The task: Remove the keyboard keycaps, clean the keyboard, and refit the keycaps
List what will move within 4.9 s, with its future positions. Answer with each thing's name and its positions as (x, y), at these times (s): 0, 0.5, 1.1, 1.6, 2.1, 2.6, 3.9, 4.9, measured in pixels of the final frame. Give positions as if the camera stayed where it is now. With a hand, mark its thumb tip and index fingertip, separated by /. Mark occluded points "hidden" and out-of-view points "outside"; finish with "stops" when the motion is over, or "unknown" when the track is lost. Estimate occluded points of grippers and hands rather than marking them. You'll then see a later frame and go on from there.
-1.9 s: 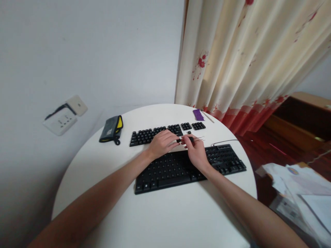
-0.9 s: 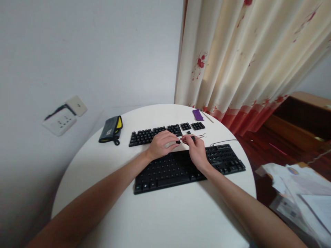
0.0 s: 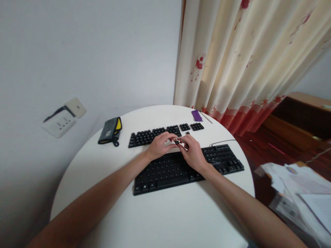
wire keycap puller: (185, 143) (196, 136) (202, 131) (202, 131) (203, 129) (242, 139) (247, 152) (188, 140)
black keycap: (176, 142) (188, 134) (197, 134) (197, 132) stops
black keycap: hidden hidden hidden hidden hidden hidden (233, 161) (177, 142)
left hand: (177, 146)/(176, 138) (174, 143)/(176, 136) (173, 142)/(174, 147) (173, 142)/(174, 148) (173, 142)/(175, 147) (173, 142)/(174, 147) (174, 142)/(174, 147) (177, 145)/(179, 143)
right hand: (180, 145)/(175, 140) (190, 136)/(188, 134) (199, 136)/(199, 133) (199, 134)/(199, 134) (200, 131)/(201, 133) (236, 138)/(230, 143) (237, 148)/(236, 157) (181, 139)/(178, 141)

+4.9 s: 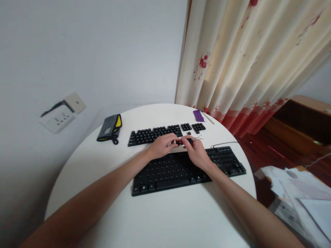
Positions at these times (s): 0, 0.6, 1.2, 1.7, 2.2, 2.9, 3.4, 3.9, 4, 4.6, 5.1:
wire keycap puller: (190, 141) (192, 140) (191, 140) (188, 143) (207, 128) (209, 131) (207, 129) stops
black keycap: (178, 143) (180, 143) (179, 142) (180, 142) (201, 130) (203, 133) (201, 131) stops
left hand: (179, 145)/(180, 143) (179, 145)/(181, 142) (178, 146)/(180, 142) (179, 147)/(179, 142) (173, 140)/(178, 140) stops
right hand: (183, 139)/(179, 141) (185, 137)/(182, 141) (187, 139)/(183, 141) (181, 145)/(178, 143) (200, 132)/(200, 131) (204, 136)/(205, 133) (203, 134)/(203, 133) stops

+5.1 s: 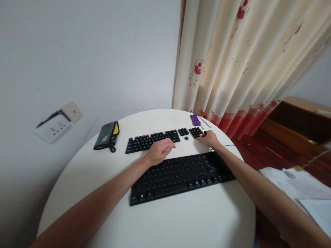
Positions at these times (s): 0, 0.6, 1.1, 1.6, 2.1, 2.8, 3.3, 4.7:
wire keycap puller: (205, 132) (249, 153) (240, 164) (251, 156) (194, 133) (189, 145) (190, 146) (210, 134)
black keycap: hidden hidden hidden (237, 167) (182, 142) (176, 147) (177, 148) (204, 137)
left hand: (172, 147)/(176, 149) (172, 147)/(176, 149) (172, 147)/(175, 149) (173, 147)/(176, 149) (176, 152)/(175, 140) (177, 152)/(178, 147) (176, 151)/(178, 147) (172, 146)/(175, 147)
right hand: (199, 138)/(202, 139) (240, 152)/(236, 156) (234, 162)/(233, 166) (240, 153)/(238, 160) (187, 133)/(186, 139) (181, 142)/(178, 145) (182, 142)/(180, 144) (207, 139)/(205, 138)

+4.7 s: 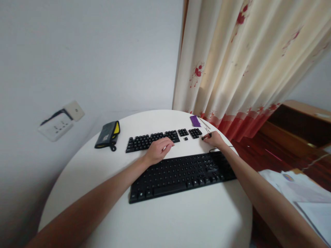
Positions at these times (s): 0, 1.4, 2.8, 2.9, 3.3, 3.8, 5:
wire keycap puller: (209, 135) (221, 129) (247, 169) (245, 158) (212, 133) (210, 134) (209, 134)
black keycap: hidden hidden (239, 162) (236, 150) (206, 135) stops
right hand: (206, 140)/(204, 138) (215, 133)/(214, 134) (239, 164)/(239, 166) (236, 153)/(235, 155) (206, 135)/(209, 138) (204, 136)/(207, 139) (205, 139)/(206, 139)

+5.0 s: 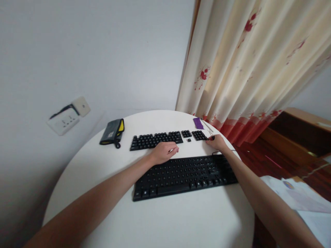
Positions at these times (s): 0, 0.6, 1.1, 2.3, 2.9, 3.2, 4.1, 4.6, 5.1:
wire keycap puller: (212, 137) (213, 137) (216, 127) (161, 191) (145, 215) (149, 208) (157, 204) (159, 203) (169, 179)
black keycap: (137, 196) (137, 196) (137, 196) (137, 196) hidden hidden (145, 215) (146, 216) (153, 190)
left hand: (178, 149)/(176, 154) (178, 149)/(176, 154) (171, 136)/(173, 140) (158, 178)/(162, 172) (159, 178)/(163, 172) (159, 179)/(163, 172) (159, 179)/(164, 173) (158, 179)/(164, 173) (161, 168)/(163, 168)
right hand: (207, 142)/(208, 142) (208, 141)/(209, 140) (212, 123)/(204, 129) (151, 199)/(153, 203) (138, 212)/(143, 221) (142, 210)/(147, 219) (146, 206)/(150, 214) (150, 206)/(152, 211) (157, 180)/(163, 185)

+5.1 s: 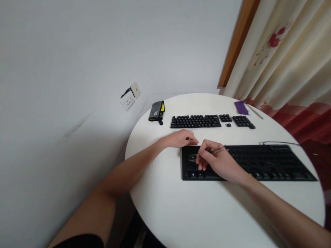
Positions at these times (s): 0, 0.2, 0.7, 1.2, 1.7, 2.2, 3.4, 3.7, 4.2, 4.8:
wire keycap puller: (210, 152) (223, 140) (219, 139) (219, 139) (218, 140) (216, 142) (214, 144) stops
black keycap: (192, 158) (204, 137) (204, 137) (204, 138) (185, 130) (170, 131) (172, 129) stops
left hand: (198, 143)/(199, 144) (199, 128)/(203, 131) (204, 140)/(206, 135) (203, 140)/(207, 137) (184, 132)/(186, 130) (168, 134)/(168, 131) (171, 131)/(170, 130) (172, 126)/(167, 127) (173, 124)/(167, 128) (172, 132)/(168, 133)
right hand: (198, 150)/(203, 155) (211, 134)/(213, 140) (210, 133)/(205, 134) (210, 134)/(206, 136) (209, 134)/(206, 139) (208, 137)/(204, 143) (204, 140)/(201, 145) stops

